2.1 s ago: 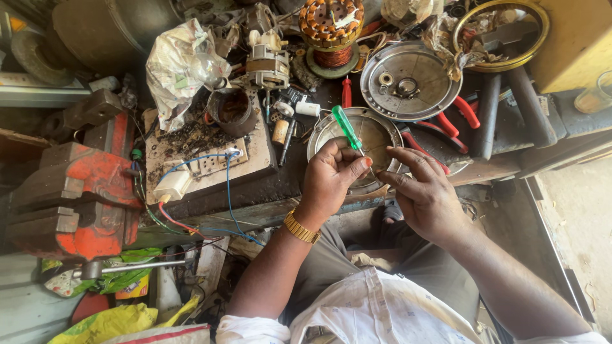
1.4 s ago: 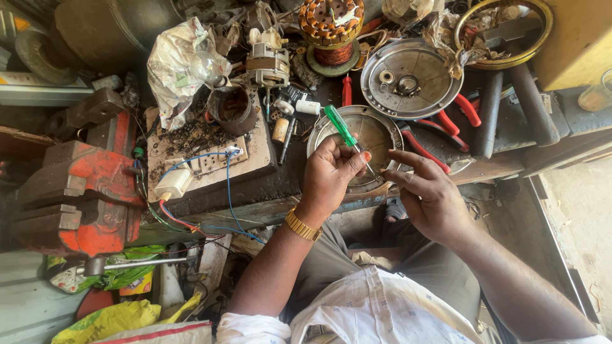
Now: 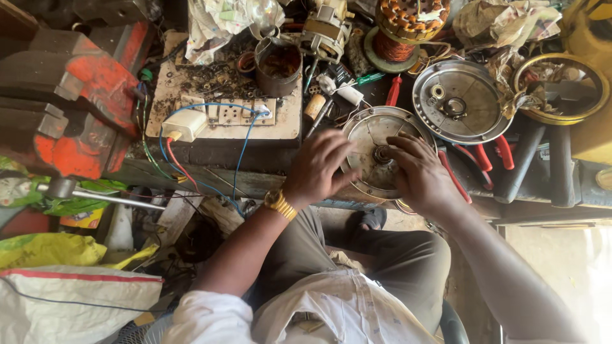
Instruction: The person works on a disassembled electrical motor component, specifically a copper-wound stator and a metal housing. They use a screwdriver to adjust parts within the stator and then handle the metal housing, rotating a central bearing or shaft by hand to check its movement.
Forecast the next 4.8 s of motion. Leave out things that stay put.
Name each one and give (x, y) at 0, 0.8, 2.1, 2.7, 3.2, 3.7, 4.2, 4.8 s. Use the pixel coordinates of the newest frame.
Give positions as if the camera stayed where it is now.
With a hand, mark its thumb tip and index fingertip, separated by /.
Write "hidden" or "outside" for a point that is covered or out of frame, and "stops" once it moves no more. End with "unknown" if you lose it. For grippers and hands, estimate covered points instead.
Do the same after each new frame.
left hand: (363, 172)/(353, 140) (355, 191)/(347, 149) (364, 201)/(360, 144) (364, 201)/(358, 146) (363, 202)/(357, 149) (356, 193)/(354, 160) (354, 194)/(352, 167) (361, 213)/(352, 179)
right hand: (396, 170)/(385, 148) (363, 213)/(381, 146) (381, 211)/(380, 154) (381, 205)/(382, 152) (387, 204)/(391, 159) (386, 195)/(394, 161) (383, 183)/(390, 158) (387, 184)/(388, 158)

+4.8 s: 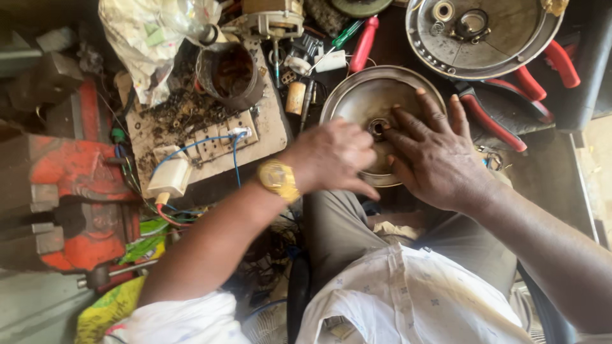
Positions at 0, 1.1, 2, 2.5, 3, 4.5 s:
left hand: (370, 202)/(351, 163) (348, 186)/(347, 136) (379, 207)/(354, 154) (373, 203)/(362, 142) (374, 207)/(356, 147) (356, 191)/(345, 152)

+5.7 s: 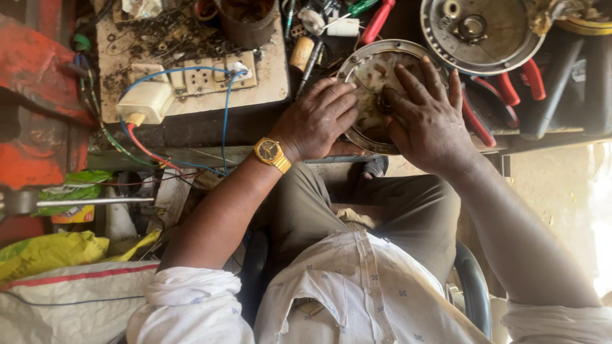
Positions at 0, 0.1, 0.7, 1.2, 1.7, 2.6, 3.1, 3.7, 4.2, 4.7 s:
left hand: (363, 151)/(351, 110) (355, 130)/(355, 107) (360, 149)/(352, 103) (360, 159)/(351, 102) (360, 154)/(349, 102) stops
right hand: (390, 122)/(388, 90) (383, 122)/(385, 91) (367, 171)/(388, 92) (383, 157)/(380, 94) (377, 153)/(384, 94) (376, 141)/(389, 83) (385, 155)/(391, 105) (380, 143)/(391, 90) (376, 151)/(387, 79) (402, 164)/(386, 96)

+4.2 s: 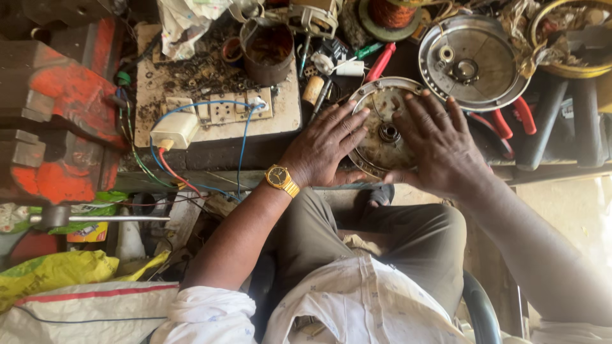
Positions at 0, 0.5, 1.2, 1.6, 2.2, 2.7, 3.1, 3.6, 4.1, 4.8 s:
left hand: (365, 176)/(362, 127) (367, 178)/(361, 129) (369, 174)/(365, 131) (363, 168)/(363, 134) (354, 160)/(361, 136) (366, 171)/(360, 140) (359, 156)/(355, 130) (365, 169)/(355, 134) stops
right hand: (382, 177)/(393, 112) (407, 190)/(392, 127) (390, 171)/(396, 113) (396, 175)/(398, 112) (387, 179)/(391, 126) (384, 167)/(392, 115) (391, 177)/(396, 134) (386, 174)/(387, 124) (390, 168)/(391, 123) (394, 169)/(390, 119)

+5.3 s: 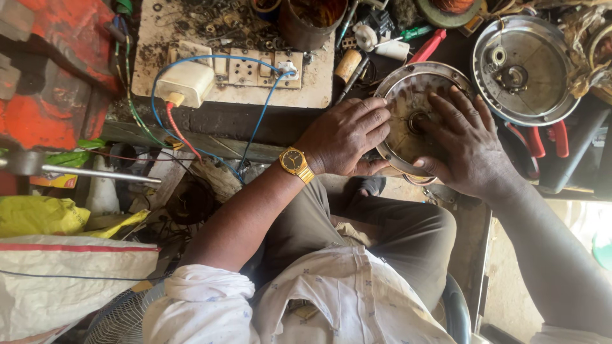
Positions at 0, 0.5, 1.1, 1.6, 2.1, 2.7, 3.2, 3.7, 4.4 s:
left hand: (391, 164)/(386, 124) (381, 154)/(390, 123) (392, 166)/(393, 124) (381, 153)/(395, 126) (385, 162)/(385, 133) (392, 162)/(382, 127) stops
right hand: (415, 161)/(420, 120) (412, 163)/(420, 111) (406, 160)/(415, 110) (428, 168)/(437, 122) (408, 154)/(414, 114) (420, 178)/(416, 126) (412, 179)/(421, 125) (421, 180)/(428, 129) (411, 152)/(425, 112)

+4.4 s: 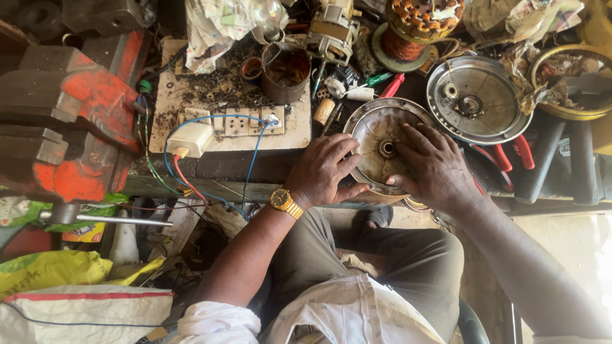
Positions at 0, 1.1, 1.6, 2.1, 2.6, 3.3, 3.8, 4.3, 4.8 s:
left hand: (369, 187)/(359, 156) (375, 201)/(375, 168) (376, 201)/(369, 167) (373, 197)/(368, 163) (372, 207)/(367, 168) (390, 201)/(378, 189) (394, 186)/(384, 181) (399, 193)/(384, 183) (378, 182)/(374, 181)
right hand: (389, 177)/(397, 141) (394, 172)/(391, 152) (402, 177)/(394, 152) (399, 177)/(397, 152) (401, 176)/(399, 152) (402, 179)/(398, 155) (400, 180)/(394, 154) (402, 182)/(395, 156) (401, 184)/(395, 159)

